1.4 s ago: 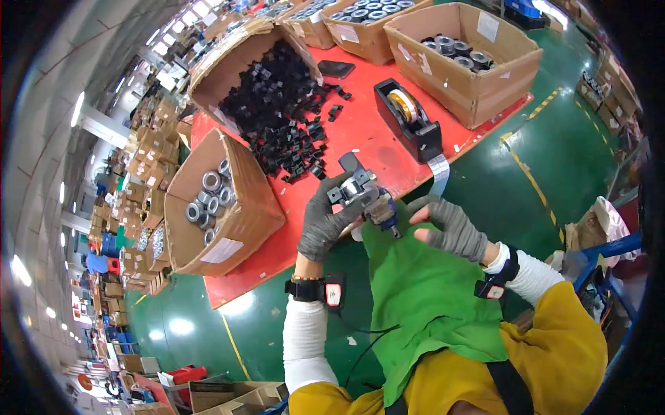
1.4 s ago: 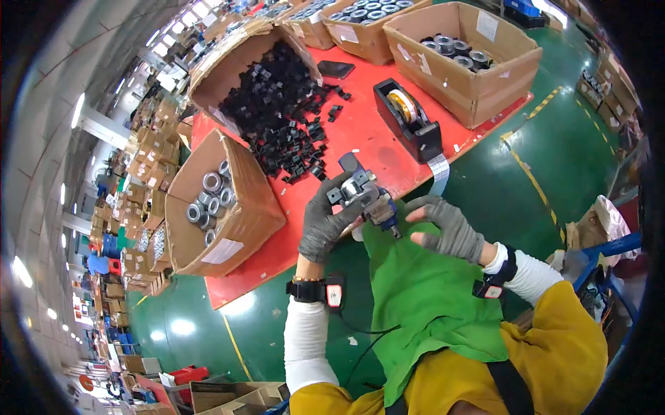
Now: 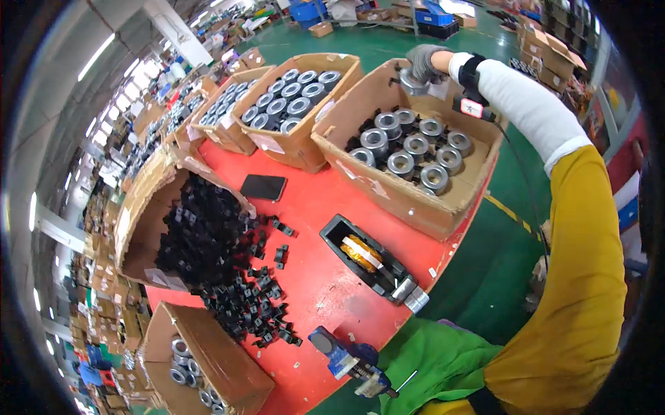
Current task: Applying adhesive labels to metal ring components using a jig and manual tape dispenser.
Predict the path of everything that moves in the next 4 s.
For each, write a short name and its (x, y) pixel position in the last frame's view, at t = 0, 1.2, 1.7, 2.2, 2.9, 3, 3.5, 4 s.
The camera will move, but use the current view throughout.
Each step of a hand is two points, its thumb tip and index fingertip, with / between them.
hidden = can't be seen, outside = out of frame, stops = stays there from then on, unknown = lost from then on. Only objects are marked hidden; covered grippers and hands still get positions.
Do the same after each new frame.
silver metal ring with black bracket: (414, 81) hidden hidden hidden (400, 120) stops
silver metal ring: hidden (176, 379) (188, 377) (161, 385) (335, 373) (338, 370) (340, 366) (340, 372)
thin metal vise handle: (406, 381) (406, 381) (406, 381) (406, 381) (406, 381) (406, 381) (391, 373) (383, 376)
left hand: outside (159, 380)/(153, 370) (184, 373)/(180, 367) (159, 387)/(149, 375) (341, 379)/(316, 373) (346, 375)/(319, 371) (349, 372)/(322, 367) (354, 371)/(319, 362)
right hand: (415, 79)/(422, 74) (446, 169)/(438, 163) unknown

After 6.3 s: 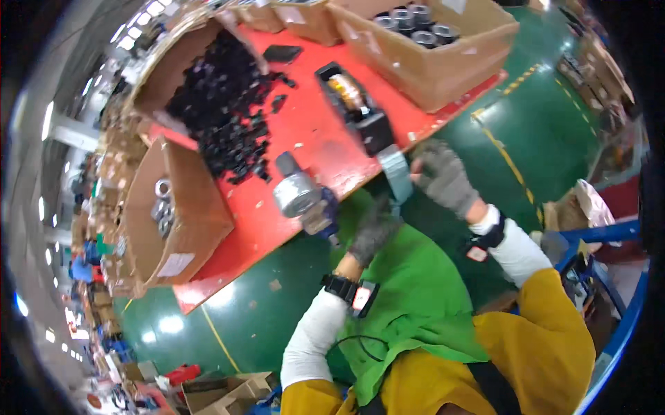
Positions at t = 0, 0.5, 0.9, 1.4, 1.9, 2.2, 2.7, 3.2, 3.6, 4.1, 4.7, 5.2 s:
black plastic bracket: hidden hidden (251, 184) (286, 266) (300, 272) (304, 270) (313, 269) (285, 192) stops
small white label: (414, 177) (405, 186) (387, 196) (294, 275) (304, 278) (306, 278) (314, 262) hidden hidden hidden hidden hidden
left hand: (397, 225)/(393, 207) (266, 181)/(254, 188) (258, 184)/(252, 184) (280, 263)/(283, 241) (301, 269)/(300, 249) (306, 270)/(301, 248) (306, 267)/(311, 246) (269, 188)/(273, 180) (242, 206)/(252, 196) (389, 183)/(419, 190) (367, 112)/(396, 121) (375, 129)/(389, 131)
right hand: (413, 177)/(419, 169) (413, 191)/(420, 183) (396, 193)/(402, 186) (307, 277)/(309, 265) (314, 278)/(319, 268) (316, 278)/(322, 265) (326, 283)/(316, 265) (294, 166)/(305, 174) (335, 133)/(346, 144) (373, 105)/(374, 91) (451, 233)/(455, 225) (450, 223)/(454, 214)

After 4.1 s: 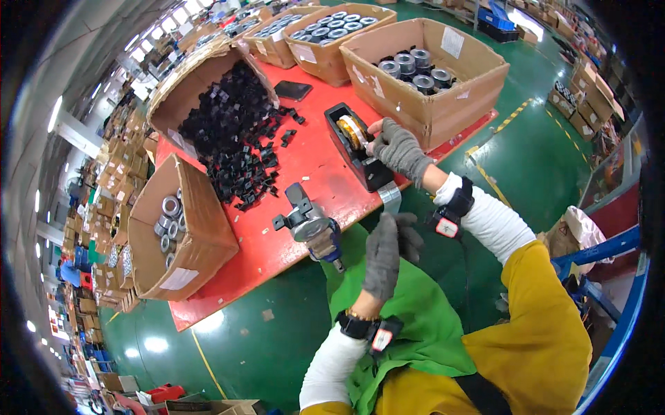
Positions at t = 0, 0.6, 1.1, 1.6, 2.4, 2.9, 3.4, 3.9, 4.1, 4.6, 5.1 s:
piece of clear tape: hidden (417, 229) (418, 225) (423, 233) (340, 280) (340, 268) (345, 260) (330, 249) (325, 243) (313, 226) (301, 209)
left hand: (386, 214)/(412, 221) (367, 151)/(392, 159) (374, 166)/(386, 169) (400, 185)/(408, 176) (254, 215)/(293, 201) (248, 210)/(286, 191) (361, 283)/(360, 278) (354, 268)/(357, 276) (355, 269)/(361, 278) (329, 281)/(333, 284) (288, 204)/(297, 203)
right hand: (372, 145)/(374, 133) (441, 259)/(445, 252) (440, 251)/(444, 243) (437, 278)/(441, 268) (363, 298)/(366, 289) (365, 288)/(369, 281) (366, 288)/(370, 279) (357, 260)/(353, 241) (336, 246)/(333, 196) (327, 258)/(320, 202) (327, 252)/(323, 197)

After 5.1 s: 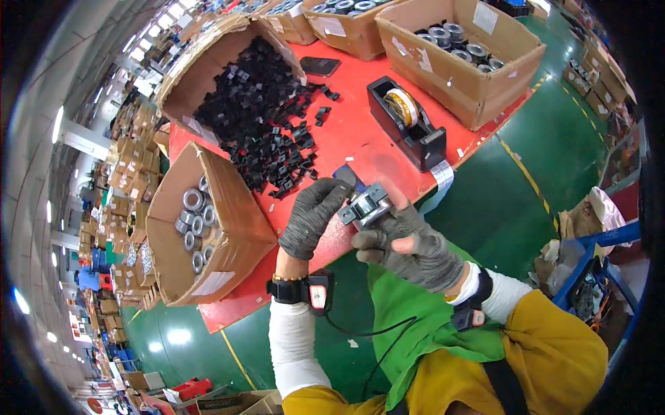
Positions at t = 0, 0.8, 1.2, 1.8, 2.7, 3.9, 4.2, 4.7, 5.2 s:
silver metal ring: (370, 209) (370, 209) (370, 209) (370, 209) (370, 209) (379, 212) (457, 126) (441, 49) (434, 67)
black plastic bracket: (363, 204) (363, 204) (363, 204) (363, 204) (363, 204) (372, 206) (453, 117) hidden hidden
piece of clear tape: (353, 194) (335, 174) (328, 162) hidden hidden hidden hidden hidden hidden
left hand: (340, 190)/(347, 188) (321, 166)/(318, 148) (296, 173)/(299, 162) (367, 224)/(379, 218) (353, 244)/(358, 239) (389, 233)/(365, 202) (407, 217)/(385, 182) (264, 288)/(259, 277) (273, 294)/(265, 284)
right hand: (402, 245)/(385, 180) (339, 186)/(339, 183) (341, 183)/(342, 179) (392, 248)/(391, 247) (399, 235)/(382, 223) (433, 226)/(423, 187) (463, 116)/(463, 88) (443, 51)/(447, 52) (431, 72)/(433, 72)

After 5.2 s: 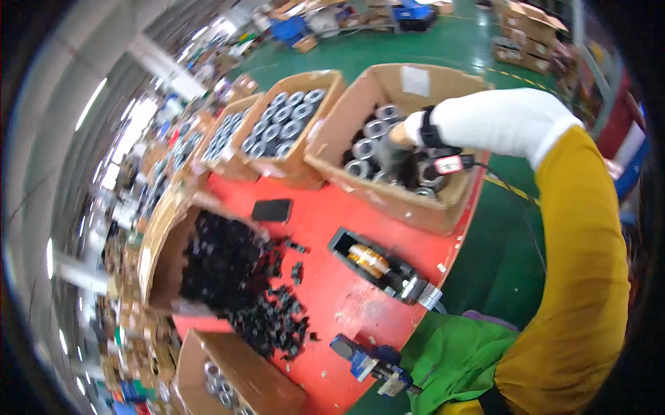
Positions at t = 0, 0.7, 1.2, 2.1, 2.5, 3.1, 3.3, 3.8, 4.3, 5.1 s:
silver metal ring: hidden hidden hidden outside (321, 386) (315, 387) (321, 410) outside (374, 393) (366, 368)
silver metal ring: hidden hidden hidden outside (328, 380) (318, 378) stops
thin metal vise handle: (426, 376) (426, 376) (426, 376) (426, 376) (426, 376) (426, 376) (426, 376) hidden hidden (413, 360)
left hand: outside (188, 385)/(188, 382) (226, 368)/(218, 367) outside/(247, 405) (319, 383)/(316, 365) (311, 384)/(297, 365) (320, 404)/(293, 382) (389, 413)/(342, 393) (379, 393)/(356, 381) (371, 370)/(349, 358)
right hand: (390, 174)/(393, 169) (443, 179)/(431, 164) unknown

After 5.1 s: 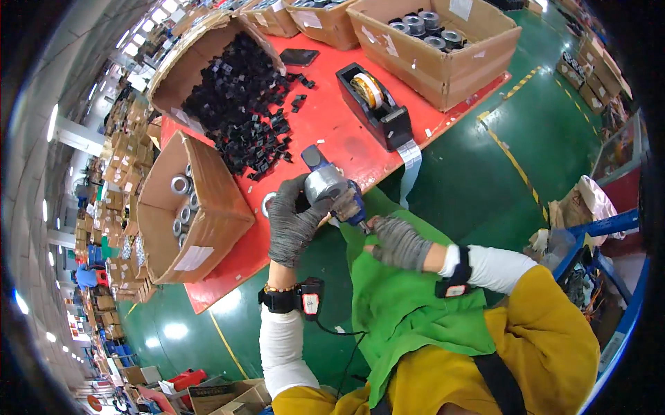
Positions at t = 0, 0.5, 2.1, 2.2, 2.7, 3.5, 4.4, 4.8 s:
black plastic bracket: hidden hidden hidden hidden hidden (307, 244) (317, 244) (327, 253)
small white label: hidden hidden (424, 170) (435, 168) (416, 179) (317, 245) (327, 256) (335, 264)
left hand: (329, 201)/(312, 182) (357, 257)/(346, 232) (416, 219)/(408, 201) (396, 283)/(401, 264) (293, 157)/(279, 157) (305, 237)/(308, 236) (323, 254)/(324, 243) (336, 259)/(337, 252)
right hand: (369, 252)/(371, 229) (416, 199)/(419, 173) (431, 170)/(434, 165) (444, 168)/(449, 163) (422, 176)/(428, 172) (330, 241)/(332, 231) (337, 253)/(339, 243) (342, 257)/(330, 228)

